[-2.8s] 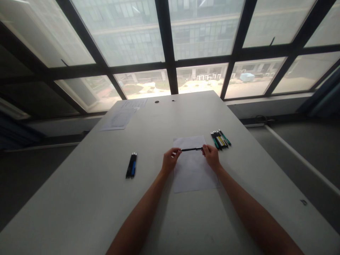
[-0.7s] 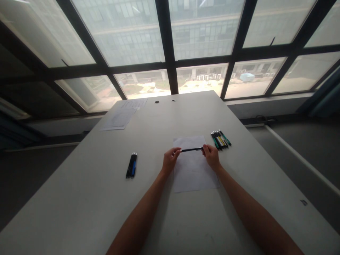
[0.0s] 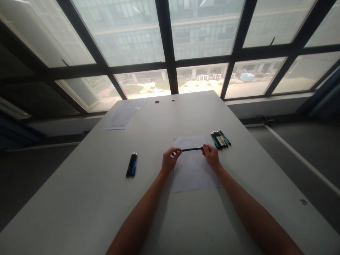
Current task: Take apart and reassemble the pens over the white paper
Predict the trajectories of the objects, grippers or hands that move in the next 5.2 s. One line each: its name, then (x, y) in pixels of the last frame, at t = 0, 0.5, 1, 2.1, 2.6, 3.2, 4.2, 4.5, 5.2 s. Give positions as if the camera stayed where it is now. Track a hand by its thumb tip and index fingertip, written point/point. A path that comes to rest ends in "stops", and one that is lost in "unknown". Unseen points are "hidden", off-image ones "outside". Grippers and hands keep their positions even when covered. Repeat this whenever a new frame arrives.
left hand: (181, 152)/(181, 151) (181, 152)/(180, 153) (180, 151)/(180, 155) (173, 148)/(173, 149) (168, 147)/(169, 148) (165, 147)/(167, 148) (172, 148)/(173, 149) (173, 148)/(174, 149) (176, 150)/(176, 150)
right hand: (204, 145)/(204, 154) (204, 145)/(204, 154) (204, 145)/(204, 154) (207, 144)/(206, 152) (209, 143)/(206, 150) (210, 143)/(206, 143) (201, 152)/(196, 150) (215, 146)/(214, 143) (199, 150)/(197, 145)

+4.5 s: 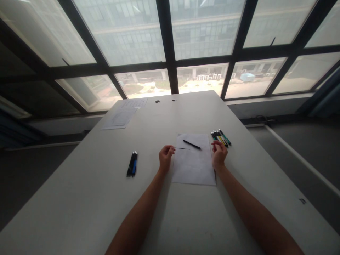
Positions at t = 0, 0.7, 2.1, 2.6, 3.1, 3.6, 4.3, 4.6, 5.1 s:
thin ink refill: (182, 148) (184, 149) (190, 152) (193, 153) (191, 154) (194, 153) (195, 153) (194, 152) (196, 149)
left hand: (173, 148)/(174, 148) (176, 149)/(177, 149) (184, 153)/(184, 152) (183, 157)/(183, 155) (184, 154)/(186, 154) (178, 153)/(179, 153) (178, 154)/(179, 154) (178, 154)/(179, 154) (180, 151)/(180, 152)
right hand: (215, 145)/(214, 143) (199, 149)/(197, 145) (193, 153)/(192, 154) (194, 154)/(193, 155) (193, 155)/(190, 156) (196, 154)/(194, 155) (196, 154)/(194, 154) (196, 153)/(194, 153) (197, 149)/(195, 149)

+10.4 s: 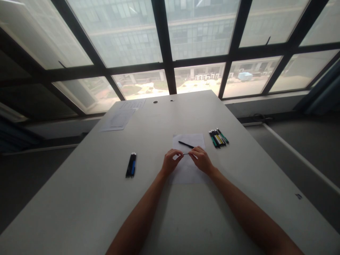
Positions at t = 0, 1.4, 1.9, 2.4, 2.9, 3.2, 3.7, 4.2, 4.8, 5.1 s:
black pen barrel: (188, 145) (188, 146) (189, 145) (198, 142) (203, 141) (203, 142) (201, 144) (195, 147) (192, 148) (192, 148)
thin ink refill: (187, 154) (183, 146) (182, 146) (180, 144) (183, 147) (184, 147) (187, 149) (183, 151) hidden hidden
small pen tip cone: (183, 154) (177, 150) (177, 150) (175, 149) (177, 149) (178, 150) (180, 152) stops
left hand: (183, 156)/(183, 155) (177, 151)/(178, 151) (177, 151)/(178, 152) (176, 150)/(176, 151) (177, 151)/(178, 152) (178, 152)/(179, 152) (180, 153)/(181, 153) (181, 153)/(182, 153) (181, 153)/(182, 152) (181, 154)/(182, 150)
right hand: (190, 154)/(187, 156) (196, 150)/(195, 149) (196, 150)/(196, 149) (208, 143)/(208, 141) (212, 141)/(214, 139) (211, 141)/(213, 139) (210, 141)/(211, 138) (204, 143)/(205, 140) (202, 145)/(202, 140) (201, 145)/(200, 143)

